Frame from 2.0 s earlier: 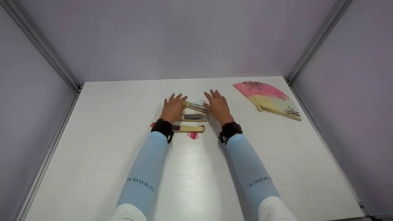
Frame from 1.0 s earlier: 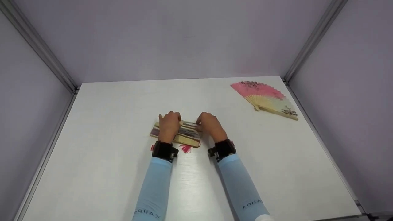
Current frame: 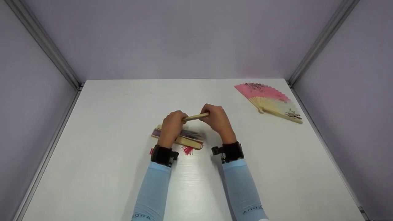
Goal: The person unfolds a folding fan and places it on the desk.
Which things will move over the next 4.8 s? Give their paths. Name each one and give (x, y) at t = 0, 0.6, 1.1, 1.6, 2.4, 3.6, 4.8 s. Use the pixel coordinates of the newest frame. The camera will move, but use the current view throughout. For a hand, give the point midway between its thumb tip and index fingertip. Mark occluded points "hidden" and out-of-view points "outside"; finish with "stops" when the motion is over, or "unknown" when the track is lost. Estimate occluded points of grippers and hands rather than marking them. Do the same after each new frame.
white folding fan with red blossoms: (193, 117) (193, 106) (191, 103) (193, 101) (193, 97) (194, 92) (204, 85)
left hand: (188, 119) (195, 109) (195, 105) (196, 107) (190, 107) (186, 106) (189, 94)
right hand: (201, 116) (197, 106) (193, 114) (196, 109) (199, 109) (205, 106) (217, 105)

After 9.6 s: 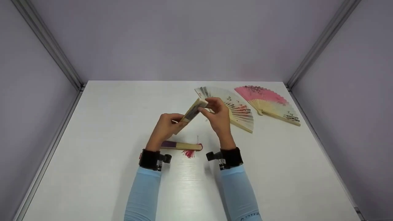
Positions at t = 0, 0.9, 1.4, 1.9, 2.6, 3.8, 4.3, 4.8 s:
cream folding fan with butterflies and flowers: (190, 116) (190, 106) (191, 105) (192, 104) (192, 102) (191, 94) (187, 87) (187, 87)
left hand: (188, 120) (193, 111) (192, 112) (191, 112) (190, 112) (182, 109) (175, 104) (179, 106)
right hand: (201, 105) (193, 113) (193, 111) (194, 112) (195, 112) (202, 108) (204, 104) (205, 104)

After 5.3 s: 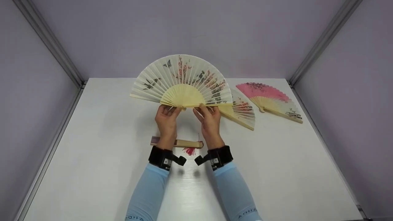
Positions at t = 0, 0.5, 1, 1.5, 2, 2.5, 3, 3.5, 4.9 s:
cream folding fan with butterflies and flowers: (182, 82) (173, 79) (176, 93) (177, 98) (178, 99) (178, 99) (176, 100) stops
purple folding fan with red tassel: (177, 143) (177, 143) (177, 143) (177, 143) (177, 143) (177, 143) (177, 143) (177, 143) (186, 128)
left hand: (178, 103) (163, 92) (161, 95) (160, 98) (162, 101) (162, 101) (160, 96) (156, 133) (176, 109)
right hand: (203, 102) (210, 104) (198, 120) (199, 123) (199, 122) (200, 122) (202, 119) (184, 122) (186, 127)

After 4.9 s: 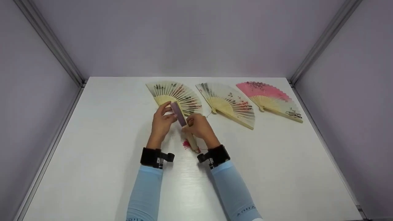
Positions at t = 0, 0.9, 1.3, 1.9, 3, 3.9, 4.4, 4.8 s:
purple folding fan with red tassel: (185, 126) (200, 99) (198, 99) (196, 99) (190, 91) (187, 82) (185, 80) (171, 79)
left hand: (175, 108) (198, 110) (198, 109) (195, 108) (189, 107) (180, 101) (179, 100) (166, 101)
right hand: (185, 126) (197, 103) (199, 108) (197, 107) (202, 106) (205, 98) (203, 98) (207, 98)

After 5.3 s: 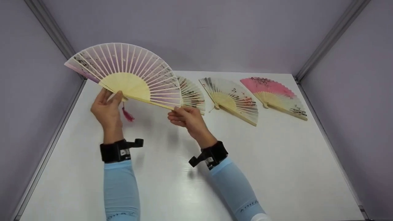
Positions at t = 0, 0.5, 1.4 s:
purple folding fan with red tassel: (126, 74) (119, 87) (123, 90)
left hand: (118, 87) (108, 91) (111, 94)
right hand: (174, 108) (146, 116) (146, 115)

